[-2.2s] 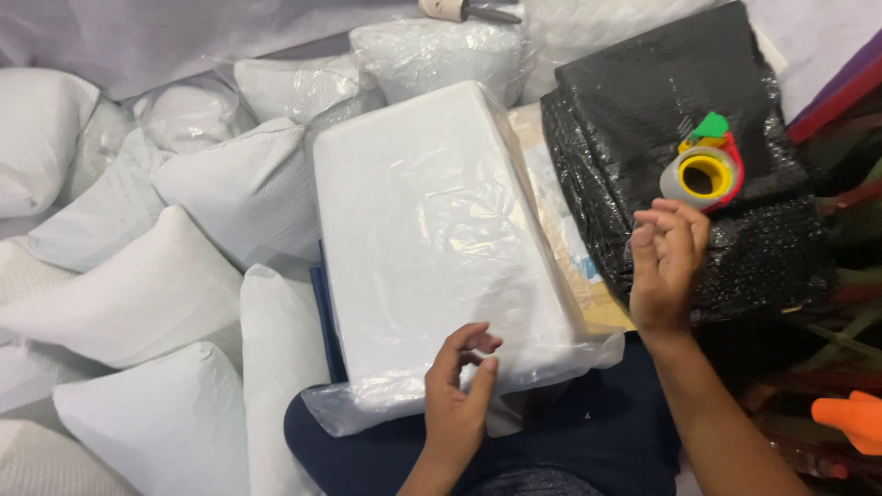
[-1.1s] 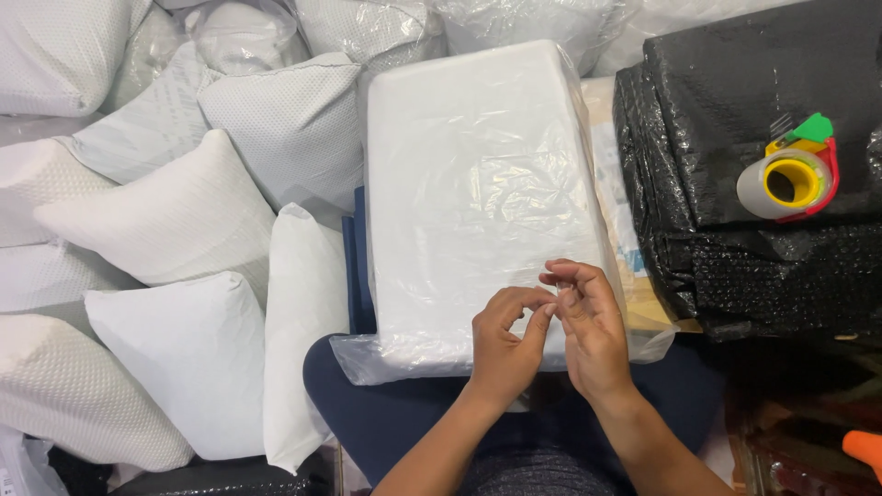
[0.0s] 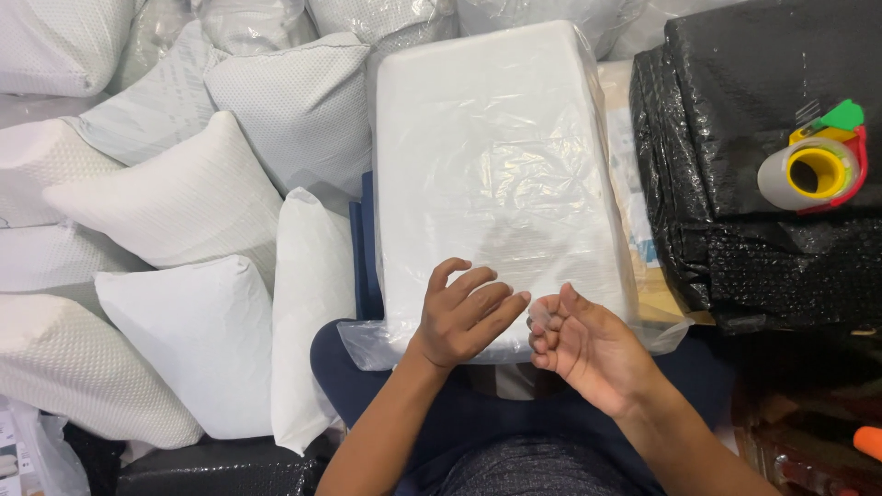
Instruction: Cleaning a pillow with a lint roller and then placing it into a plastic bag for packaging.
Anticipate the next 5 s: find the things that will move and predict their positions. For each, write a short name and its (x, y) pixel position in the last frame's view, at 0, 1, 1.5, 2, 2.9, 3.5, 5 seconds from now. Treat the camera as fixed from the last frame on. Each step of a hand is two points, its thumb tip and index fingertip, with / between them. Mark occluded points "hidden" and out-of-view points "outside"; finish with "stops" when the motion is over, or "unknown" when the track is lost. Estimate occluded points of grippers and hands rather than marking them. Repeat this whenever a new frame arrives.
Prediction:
left hand: (516, 285)/(522, 299) (471, 328)/(465, 297) (464, 326)/(461, 319) (461, 311)/(460, 308) (463, 301)/(460, 301) (468, 307)/(476, 301) (547, 341)/(533, 300)
right hand: (564, 288)/(546, 321) (563, 328)/(571, 299) (564, 323)/(556, 290) (560, 305)/(555, 273) (562, 297)/(559, 263) (559, 297)/(558, 258) (515, 295)/(510, 293)

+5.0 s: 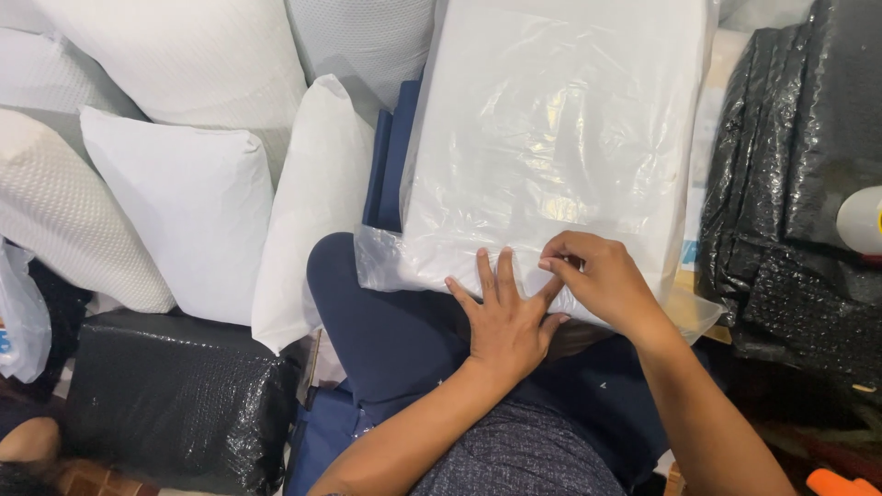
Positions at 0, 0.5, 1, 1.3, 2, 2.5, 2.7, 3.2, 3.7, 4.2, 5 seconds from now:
left hand: (562, 316)/(561, 271) (562, 314)/(558, 274) (559, 315)/(551, 278) (561, 313)/(556, 276) (553, 318)/(546, 278) (553, 324)/(552, 287) (539, 320)/(540, 278) (519, 302)/(514, 256) (492, 287)/(489, 241) (411, 221)/(404, 184) (394, 173)/(415, 169)
right hand: (548, 261)/(543, 258) (537, 260)/(537, 258) (535, 258)/(545, 253) (538, 253)/(557, 229) (514, 323)/(517, 255) (531, 319)/(523, 256) (530, 316)/(521, 257) (523, 320)/(522, 252) (554, 314)/(557, 270) (676, 284)/(673, 263) (666, 222)/(666, 208)

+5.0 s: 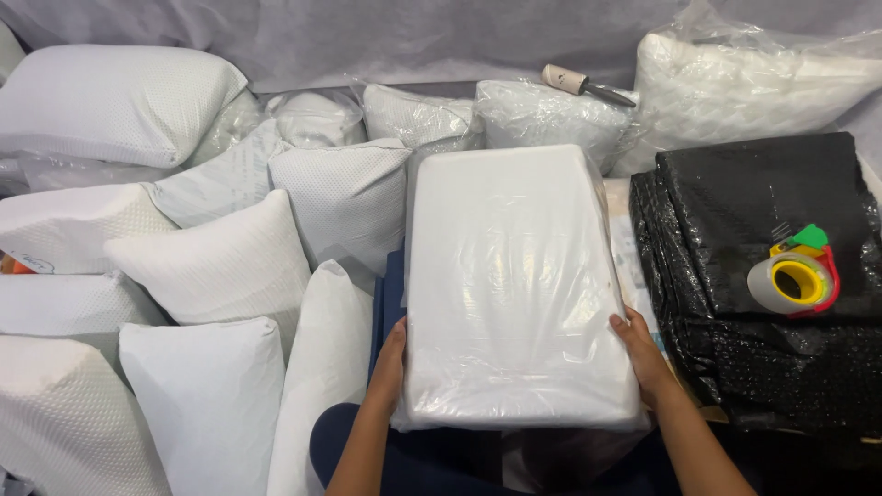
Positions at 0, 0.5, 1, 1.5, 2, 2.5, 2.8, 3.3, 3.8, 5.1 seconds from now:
white pillow in clear plastic bag: (514, 282) (489, 308) (486, 309) (484, 296) (476, 288) (493, 311) (485, 313) (469, 323) (500, 285) (506, 259)
left hand: (395, 321)/(410, 316) (371, 272)/(389, 284) (303, 381)/(291, 371) (349, 378)/(348, 375) (314, 317)/(328, 316) (316, 278)/(299, 266) (369, 399)/(357, 406) (378, 360)/(342, 376) (380, 283)/(370, 261) (568, 321)/(497, 243)
right hand: (617, 316)/(617, 306) (562, 362)/(580, 347) (617, 277)/(641, 256) (600, 202)/(612, 216) (577, 248)/(597, 244) (624, 311)/(645, 307) (617, 226)/(632, 228) (596, 248)/(594, 253) (664, 305)/(624, 296) (629, 301)/(572, 284)

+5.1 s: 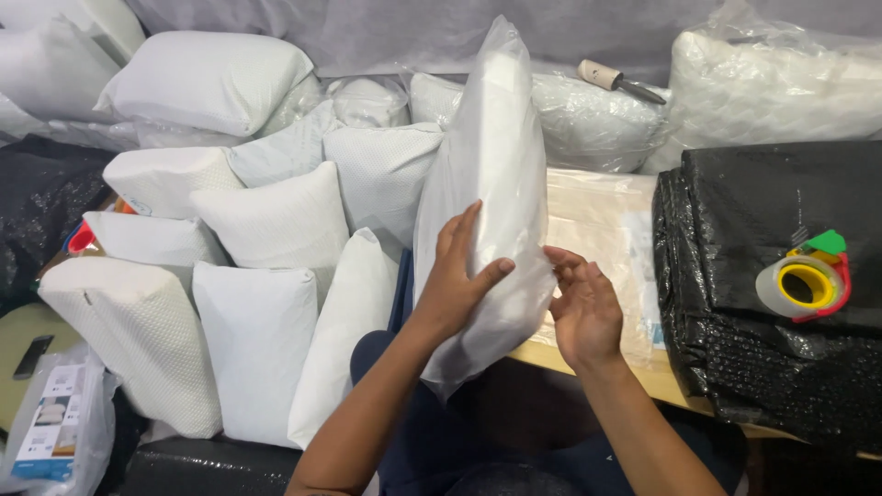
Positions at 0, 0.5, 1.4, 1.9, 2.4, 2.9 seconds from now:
white pillow in clear plastic bag: (485, 214) (386, 218) (368, 234) (513, 281) (514, 283) (520, 275)
left hand: (518, 259)/(480, 201) (348, 197)/(336, 193) (308, 307)/(273, 252) (432, 353)/(419, 318) (442, 326)/(419, 308) (342, 324)/(346, 316)
right hand: (594, 264)/(550, 248) (475, 285)/(472, 278) (475, 300)/(478, 300) (592, 313)/(629, 299) (595, 310)/(630, 294) (549, 320)/(558, 291)

